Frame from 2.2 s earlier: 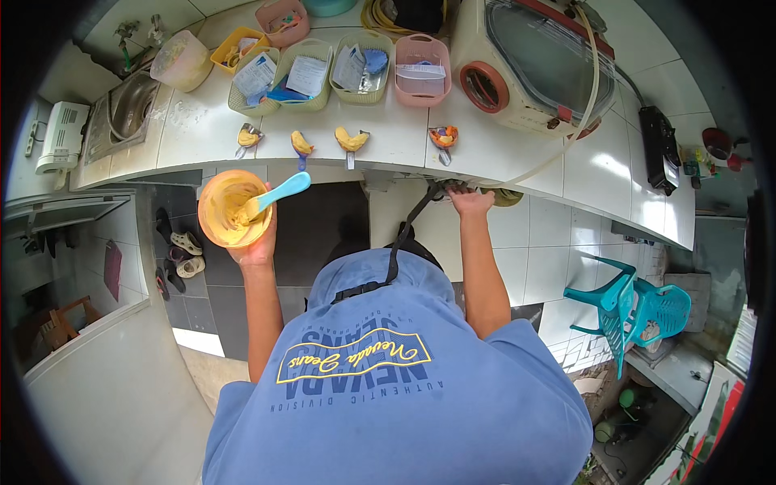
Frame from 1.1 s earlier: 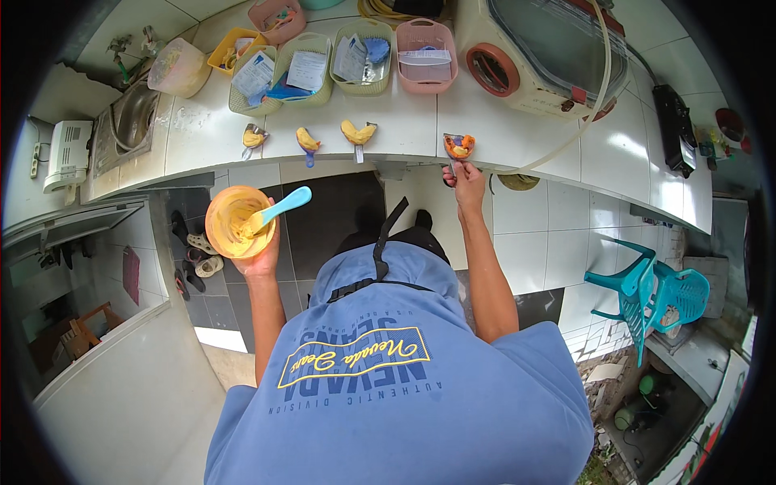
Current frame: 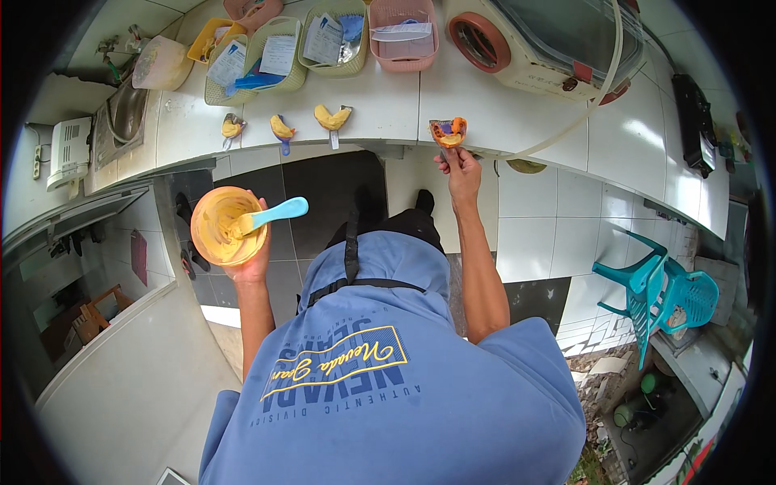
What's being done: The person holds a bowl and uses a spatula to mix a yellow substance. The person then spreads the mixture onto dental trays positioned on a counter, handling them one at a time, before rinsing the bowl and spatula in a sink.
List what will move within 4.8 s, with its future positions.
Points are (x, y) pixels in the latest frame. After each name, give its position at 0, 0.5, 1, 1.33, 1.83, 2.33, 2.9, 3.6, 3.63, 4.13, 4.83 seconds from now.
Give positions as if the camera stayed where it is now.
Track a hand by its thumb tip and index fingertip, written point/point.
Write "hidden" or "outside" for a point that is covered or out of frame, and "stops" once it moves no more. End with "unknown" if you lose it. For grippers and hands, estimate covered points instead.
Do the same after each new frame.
orange mixing bowl: (229, 226) (231, 232) (232, 239) (231, 241) (231, 241) (229, 241) (227, 241) (220, 239) (220, 239) (215, 238) (213, 238)
light blue spatula: (269, 216) (270, 221) (272, 226) (270, 227) (271, 226) (268, 227) (265, 227) (260, 226) (259, 226) (255, 226) (252, 225)
metal dental tray with red-orange impression: (447, 132) (445, 132) (443, 129) (445, 127) (444, 127) (444, 126) (446, 126) (440, 125) (442, 127) (437, 125) (428, 124)
right hand: (449, 141)/(441, 143) (449, 140)/(440, 145) (447, 139)/(437, 142) (449, 138)/(440, 144) (449, 138)/(440, 143) (447, 137)/(438, 142) (447, 134)/(440, 140) (441, 137)/(433, 143) (440, 137)/(433, 142) (434, 135)/(427, 141) (429, 134)/(422, 139)

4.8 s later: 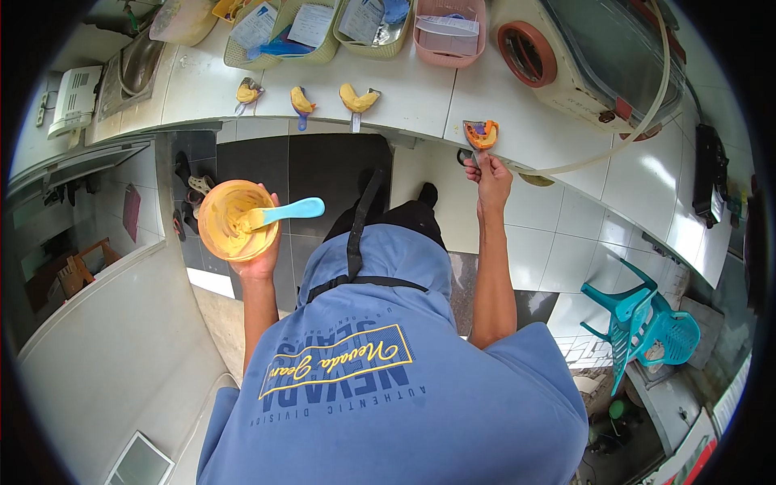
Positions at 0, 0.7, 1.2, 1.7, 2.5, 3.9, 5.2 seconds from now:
orange mixing bowl: (239, 221) (238, 220) (237, 220) (239, 220) (236, 220) hidden (412, 160)
light blue spatula: (284, 212) (282, 212) (281, 212) (284, 213) (281, 213) hidden (435, 169)
metal dental tray with red-orange impression: (480, 135) (480, 134) (472, 133) (472, 135) (479, 130) (465, 126) (496, 130)
right hand: (483, 147)/(474, 150) (481, 148)/(471, 151) (476, 147)/(466, 150) (476, 148)/(466, 151) (483, 146)/(477, 147) (468, 142)/(453, 145) (494, 192)/(459, 166)

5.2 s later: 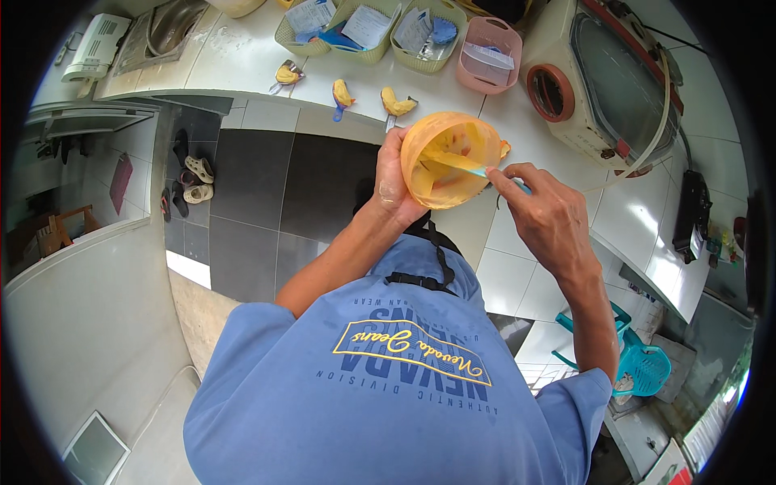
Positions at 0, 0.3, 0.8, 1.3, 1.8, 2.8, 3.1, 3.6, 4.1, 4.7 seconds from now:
orange mixing bowl: (450, 160) (452, 158) (449, 133) (469, 160) (464, 174) (352, 214) (355, 217) (369, 204) (420, 164) (366, 178)
light blue spatula: (475, 169) (471, 210) (488, 221) (523, 250) (496, 240) (534, 171) (532, 172) (540, 180) (450, 196) (399, 207)
metal dental tray with red-orange impression: (503, 149) (503, 149) (503, 149) (503, 149) (503, 149) (503, 149) (503, 149) (503, 149) (503, 149) (513, 162)
left hand: (407, 123)/(449, 118) (407, 126)/(444, 120) (397, 116)/(439, 91) (417, 130)/(460, 109) (414, 143)/(445, 125) (310, 215)/(330, 188) (313, 217)/(333, 191) (334, 197)/(357, 174) (395, 145)/(432, 132) (344, 158)/(379, 143)
right hand: (520, 196)/(497, 169) (493, 224)/(482, 206) (499, 246)/(499, 225) (534, 263)/(528, 250) (519, 243)/(507, 234) (550, 183)/(546, 172) (549, 185)/(545, 174) (554, 191)/(551, 176) (536, 197)/(524, 191) (506, 176)/(497, 180)

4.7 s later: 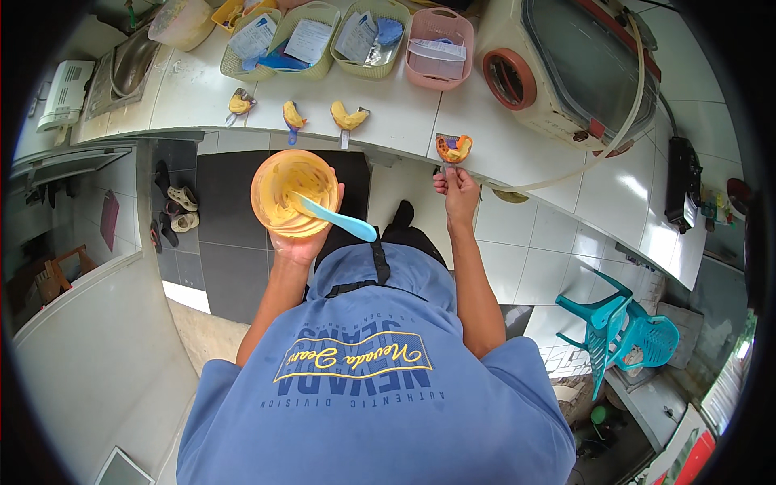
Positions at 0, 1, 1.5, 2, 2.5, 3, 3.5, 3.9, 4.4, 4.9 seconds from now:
orange mixing bowl: (295, 194) (287, 206) (284, 207) (282, 209) (275, 210) (272, 211) (271, 209) (272, 213) (269, 216) (267, 209)
light blue spatula: (331, 217) (325, 227) (323, 227) (321, 228) (313, 228) (310, 230) (311, 229) (309, 230) (308, 230) (303, 229)
left hand: (270, 179)/(302, 157) (262, 192)/(295, 169) (260, 193)/(290, 169) (257, 196)/(288, 172) (250, 198)/(279, 174) (246, 199)/(276, 175) (244, 199)/(273, 175) (245, 202)/(274, 179) (244, 206)/(271, 181) (240, 201)/(272, 172)

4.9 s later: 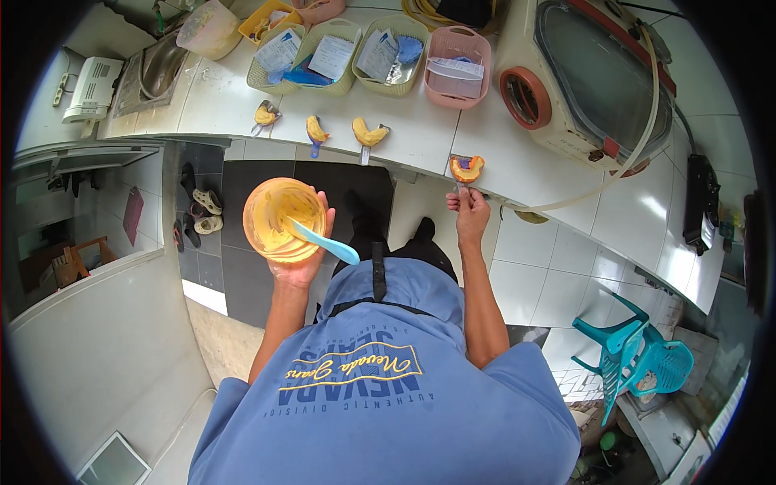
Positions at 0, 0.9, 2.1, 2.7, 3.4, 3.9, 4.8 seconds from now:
orange mixing bowl: (285, 219) hidden (288, 221) (360, 198) (414, 182) (393, 158) (373, 102)
light blue spatula: (319, 240) hidden (321, 244) (391, 231) (429, 224) (413, 191) (362, 155)
right hand: (463, 184)/(454, 189) (468, 188)/(466, 187) (461, 179)/(451, 183) (451, 219)/(435, 219) (458, 238)/(440, 215) (439, 220)/(429, 194) (372, 172)/(370, 151)

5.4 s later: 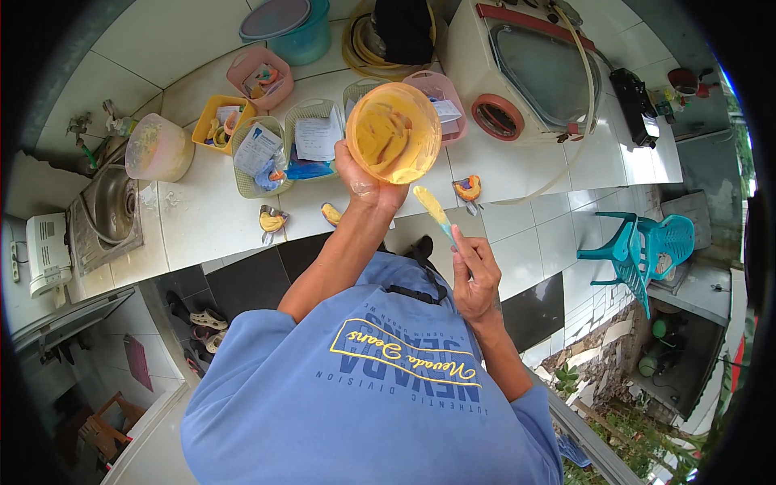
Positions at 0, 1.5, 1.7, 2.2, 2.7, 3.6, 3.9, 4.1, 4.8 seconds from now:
orange mixing bowl: (393, 133) (468, 169) (453, 163) (421, 136) (426, 181) (313, 202) (312, 204) (309, 204) (297, 212)
light blue spatula: (444, 222) (495, 216) (476, 225) (480, 241) (455, 241) (490, 211) (489, 207) (490, 203) (488, 193)
left hand: (349, 129)/(383, 102) (429, 128)/(458, 123) (417, 130)/(443, 123) (362, 124)/(402, 94) (375, 146)/(410, 126) (269, 186)/(294, 168) (270, 187)/(298, 168) (266, 189)/(292, 169) (257, 198)/(283, 175)
right hand: (454, 246)/(455, 219) (508, 221)/(506, 210) (490, 232)/(479, 227) (495, 256)/(492, 239) (474, 242)/(464, 228) (494, 224)/(498, 214) (494, 221)/(497, 208) (494, 218)/(496, 205) (492, 210)/(495, 194)

